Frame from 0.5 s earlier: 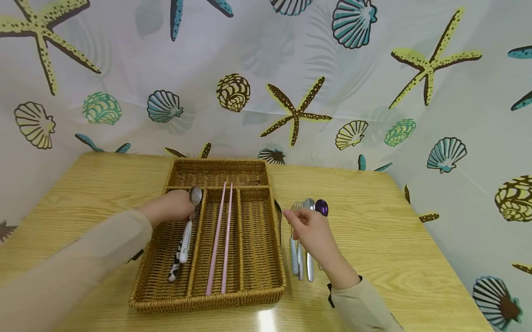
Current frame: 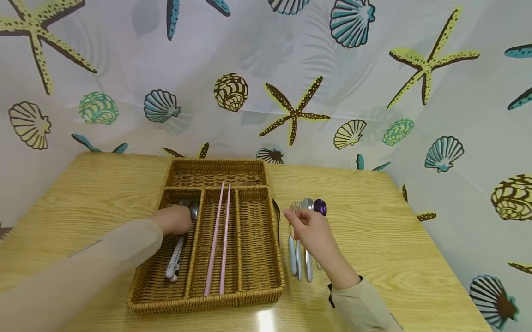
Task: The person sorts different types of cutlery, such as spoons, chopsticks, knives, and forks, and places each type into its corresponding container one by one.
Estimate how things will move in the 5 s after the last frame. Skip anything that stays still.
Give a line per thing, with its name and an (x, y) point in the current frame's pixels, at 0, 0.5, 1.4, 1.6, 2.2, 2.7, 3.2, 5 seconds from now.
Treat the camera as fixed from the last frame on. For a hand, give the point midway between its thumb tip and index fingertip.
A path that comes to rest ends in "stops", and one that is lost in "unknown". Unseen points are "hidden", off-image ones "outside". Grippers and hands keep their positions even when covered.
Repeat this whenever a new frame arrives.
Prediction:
purple spoon: (321, 211) (321, 211) (326, 239) (326, 239) (322, 226) (304, 221) (280, 219) (181, 253)
right hand: (287, 218) (293, 225) (325, 240) (324, 240) (321, 227) (304, 223) (281, 223) (317, 224)

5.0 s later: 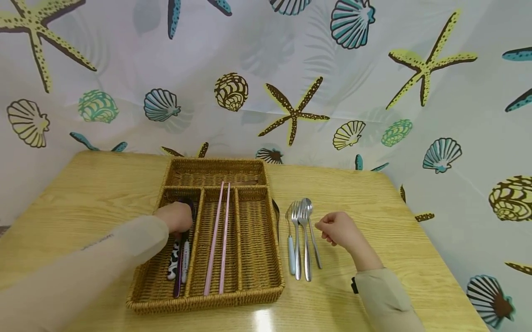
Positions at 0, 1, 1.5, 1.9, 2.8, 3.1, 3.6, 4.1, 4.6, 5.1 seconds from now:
silver spoon: (313, 232) (312, 232) (318, 226) (315, 220) (283, 216) (266, 219) (241, 227) (210, 222) (185, 232) (184, 242)
left hand: (191, 227) (202, 206) (202, 201) (202, 199) (216, 195) (228, 197) (243, 212) (216, 210) (192, 215) (192, 225)
right hand: (316, 224) (316, 235) (319, 230) (314, 224) (286, 225) (268, 226) (242, 232) (253, 224) (274, 220) (285, 222)

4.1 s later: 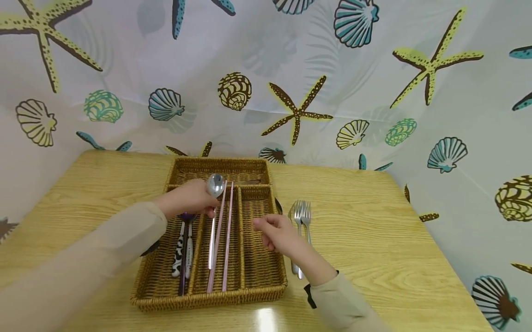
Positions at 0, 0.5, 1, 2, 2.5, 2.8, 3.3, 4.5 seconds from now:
silver spoon: (214, 219) (189, 230) (188, 240) (186, 248) stops
silver fork: (309, 237) (309, 237) (309, 237) (310, 238) (310, 224) (305, 221) (294, 223) hidden
left hand: (219, 208) (195, 214) (196, 223) (213, 203) (226, 197) (239, 196) (258, 202) unknown
right hand: (256, 223) (277, 219) (288, 221) (309, 240) (308, 227) (303, 224) (293, 225) (288, 220)

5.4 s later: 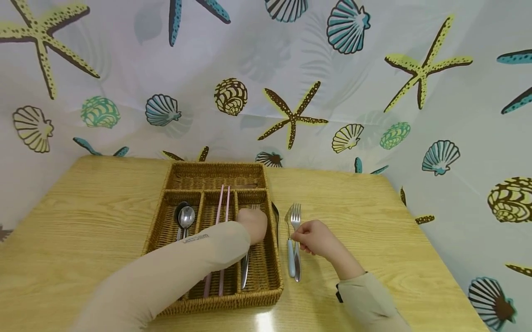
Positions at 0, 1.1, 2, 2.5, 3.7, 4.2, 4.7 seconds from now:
black fork: (278, 226) (286, 228) (277, 224) (262, 230) (253, 247) (255, 254) (255, 248)
blue-handled fork: (290, 242) (290, 242) (290, 242) (290, 242) (290, 242) (290, 241) (279, 238)
left hand: (257, 227) (242, 202) (252, 203) (260, 217) (261, 229) (263, 237) (253, 217)
right hand: (293, 237) (286, 236) (280, 235) (263, 241) (294, 225) (292, 256) (287, 257)

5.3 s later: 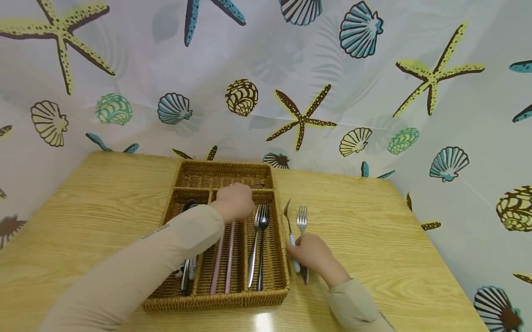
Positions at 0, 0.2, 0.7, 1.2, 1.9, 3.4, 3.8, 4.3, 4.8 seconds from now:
blue-handled fork: (292, 236) (297, 226) (305, 221) (301, 219) (281, 222) (260, 241) (261, 243) stops
silver fork: (303, 233) (303, 233) (303, 233) (303, 233) (303, 233) (303, 233) (307, 246) (305, 247) (313, 245)
left hand: (249, 207) (249, 207) (250, 205) (255, 204) (275, 209) (266, 223) (262, 221) (252, 211) (252, 209)
right hand: (294, 249) (298, 241) (306, 238) (302, 237) (285, 242) (309, 243) (308, 252) (308, 252) (308, 246)

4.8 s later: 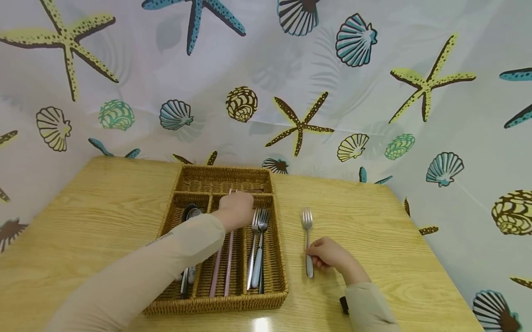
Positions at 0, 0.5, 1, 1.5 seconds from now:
left hand: (251, 212) (253, 210) (266, 206) (286, 220)
right hand: (307, 250) (312, 243) (306, 242) (290, 246)

